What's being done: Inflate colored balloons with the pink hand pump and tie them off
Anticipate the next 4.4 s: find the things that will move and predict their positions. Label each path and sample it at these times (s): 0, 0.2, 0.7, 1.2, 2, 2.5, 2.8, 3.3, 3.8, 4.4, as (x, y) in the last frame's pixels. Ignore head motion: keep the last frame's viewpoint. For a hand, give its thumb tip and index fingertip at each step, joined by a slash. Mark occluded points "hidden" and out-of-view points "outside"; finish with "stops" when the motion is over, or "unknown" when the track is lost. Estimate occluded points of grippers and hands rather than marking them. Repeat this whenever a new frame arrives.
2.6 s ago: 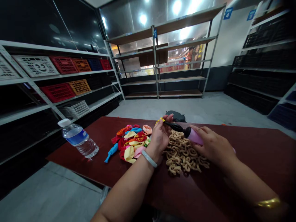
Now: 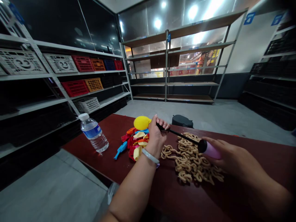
pink hand pump: (209, 149) (209, 150) (200, 152) (209, 150) (215, 156) (206, 159) (211, 157) (210, 158) (211, 156) (207, 159)
yellow balloon: (142, 123) (151, 120) (158, 121) (150, 119) (140, 117) (166, 124) (146, 118) (157, 122) (143, 116) (164, 124)
left hand: (158, 114)/(158, 123) (171, 120)/(172, 128) (173, 121)/(178, 135) (166, 118)/(169, 129) (159, 114)/(161, 127) (188, 128)/(191, 143) (167, 118)/(170, 130) (178, 123)/(182, 136) (168, 117)/(169, 130) (185, 127)/(189, 141)
right hand: (209, 154)/(203, 138) (209, 153)/(203, 137) (196, 155)/(193, 134) (205, 152)/(202, 137) (202, 154)/(205, 146) (196, 157)/(197, 151) (200, 154)/(200, 146) (200, 154)/(201, 148) (200, 154)/(200, 144) (198, 156)/(199, 147)

